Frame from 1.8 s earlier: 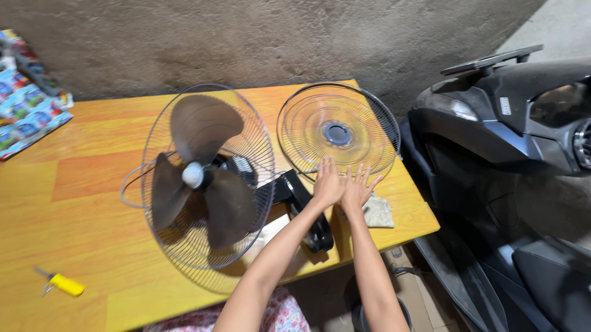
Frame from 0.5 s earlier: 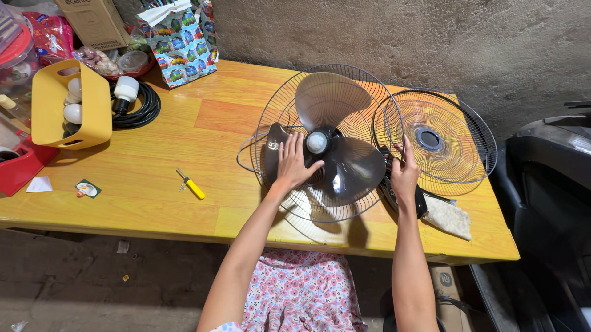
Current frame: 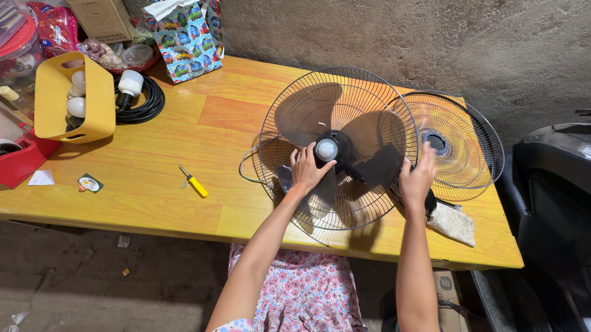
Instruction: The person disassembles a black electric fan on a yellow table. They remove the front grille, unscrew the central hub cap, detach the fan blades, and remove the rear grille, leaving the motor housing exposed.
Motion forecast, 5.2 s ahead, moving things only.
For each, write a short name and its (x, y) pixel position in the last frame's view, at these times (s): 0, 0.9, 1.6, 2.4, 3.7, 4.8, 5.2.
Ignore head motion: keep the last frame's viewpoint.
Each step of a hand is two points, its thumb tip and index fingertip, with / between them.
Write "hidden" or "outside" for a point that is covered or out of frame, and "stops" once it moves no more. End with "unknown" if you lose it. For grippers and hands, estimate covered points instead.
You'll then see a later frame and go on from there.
left hand: (334, 163)/(313, 142) (327, 165)/(324, 136) (322, 160)/(322, 137) (328, 166)/(323, 137) (323, 162)/(321, 142) (324, 162)/(320, 144) (325, 162)/(326, 139)
right hand: (409, 158)/(429, 138) (323, 158)/(325, 142) (317, 155)/(334, 153) (330, 164)/(333, 150) (329, 172)/(329, 152) (329, 168)/(331, 150) (330, 159)/(330, 148)

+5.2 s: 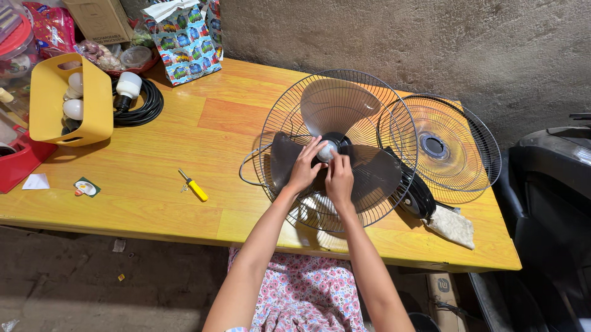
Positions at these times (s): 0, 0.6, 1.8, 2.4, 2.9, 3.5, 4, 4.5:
left hand: (325, 164)/(326, 141) (320, 159)/(321, 144) (320, 154)/(321, 139) (324, 157)/(324, 141) (321, 156)/(322, 141) (319, 158)/(329, 141) (319, 156)/(318, 142) (316, 152)/(317, 144)

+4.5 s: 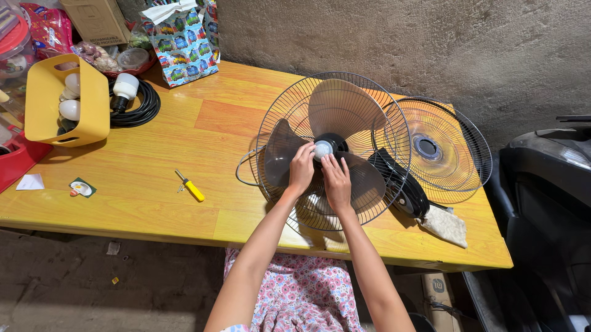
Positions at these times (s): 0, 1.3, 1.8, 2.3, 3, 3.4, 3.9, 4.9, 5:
left hand: (313, 153)/(314, 145) (325, 154)/(315, 146) (319, 156)/(315, 137) (327, 152)/(314, 146) (321, 157)/(316, 141) (315, 155)/(315, 143) (320, 166)/(316, 143) stops
right hand: (324, 169)/(323, 157) (330, 181)/(324, 168) (330, 164)/(332, 144) (329, 177)/(329, 164) (333, 172)/(334, 150) (331, 164)/(332, 152) (322, 160)/(330, 151) stops

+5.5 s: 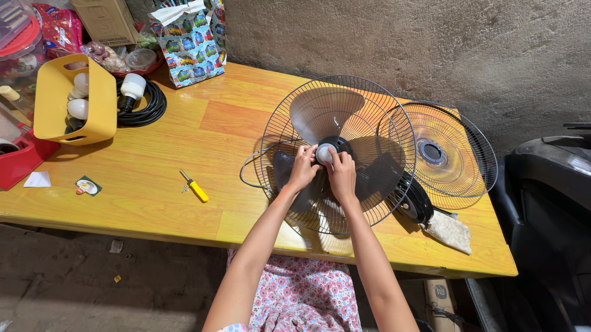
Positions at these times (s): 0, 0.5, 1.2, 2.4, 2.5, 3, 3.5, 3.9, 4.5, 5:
left hand: (320, 168)/(318, 146) (320, 167)/(316, 146) (319, 167)/(317, 145) (327, 161)/(322, 147) stops
right hand: (327, 163)/(330, 148) (327, 164)/(331, 155) (326, 161)/(331, 156) (328, 164)/(330, 161) (330, 164)/(331, 162) (325, 160)/(329, 144) (322, 163)/(332, 157) (326, 168)/(337, 152) (323, 166)/(332, 151) (329, 167)/(334, 156)

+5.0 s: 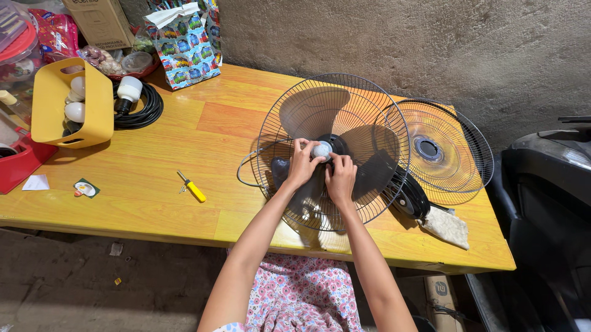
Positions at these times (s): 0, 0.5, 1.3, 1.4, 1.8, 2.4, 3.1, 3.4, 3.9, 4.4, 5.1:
white round hub cap: (322, 151) (323, 153) (322, 152) (322, 152) (323, 152) (323, 151) (321, 151) (322, 150) (320, 156) (278, 175) (182, 201)
left hand: (323, 159)/(318, 144) (315, 159)/(323, 145) (325, 159)/(316, 146) (323, 159)/(318, 145) (317, 159)/(322, 144) (325, 157)/(316, 146) (316, 158)/(320, 145) (316, 157)/(321, 143) (311, 153)/(316, 151) (272, 172)/(274, 167) (186, 206)/(181, 198)
right hand: (327, 166)/(331, 154) (321, 161)/(328, 141) (322, 165)/(332, 157) (322, 165)/(332, 158) (320, 163)/(328, 144) (322, 168)/(327, 158) (324, 159)/(333, 143) (323, 158)/(331, 144) (326, 167)/(326, 161) (289, 175)/(291, 165) (209, 216)/(208, 203)

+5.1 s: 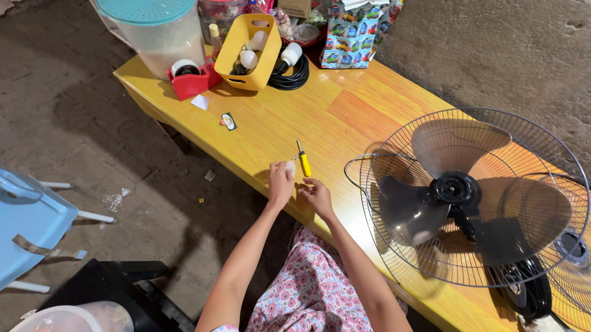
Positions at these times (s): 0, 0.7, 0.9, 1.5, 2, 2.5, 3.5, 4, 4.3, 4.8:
dark three-blade fan propeller: (452, 188) (452, 188) (452, 188) (452, 188) (454, 183) (449, 180) stops
left hand: (288, 173)/(287, 165) (289, 176)/(291, 163) (290, 177)/(291, 162) (344, 179)/(347, 164) (432, 190)/(430, 174) (440, 185)/(422, 170) (436, 189)/(423, 173) (433, 187)/(429, 168) (436, 201)/(433, 167) (439, 197)/(432, 167)
right hand: (301, 191)/(305, 180) (297, 189)/(298, 174) (300, 190)/(301, 174) (346, 189)/(354, 173) (446, 203)/(463, 195) (453, 190)/(466, 178) (435, 183)/(457, 175) (450, 190)/(457, 191) (422, 211)/(434, 206) (432, 209)/(439, 202)

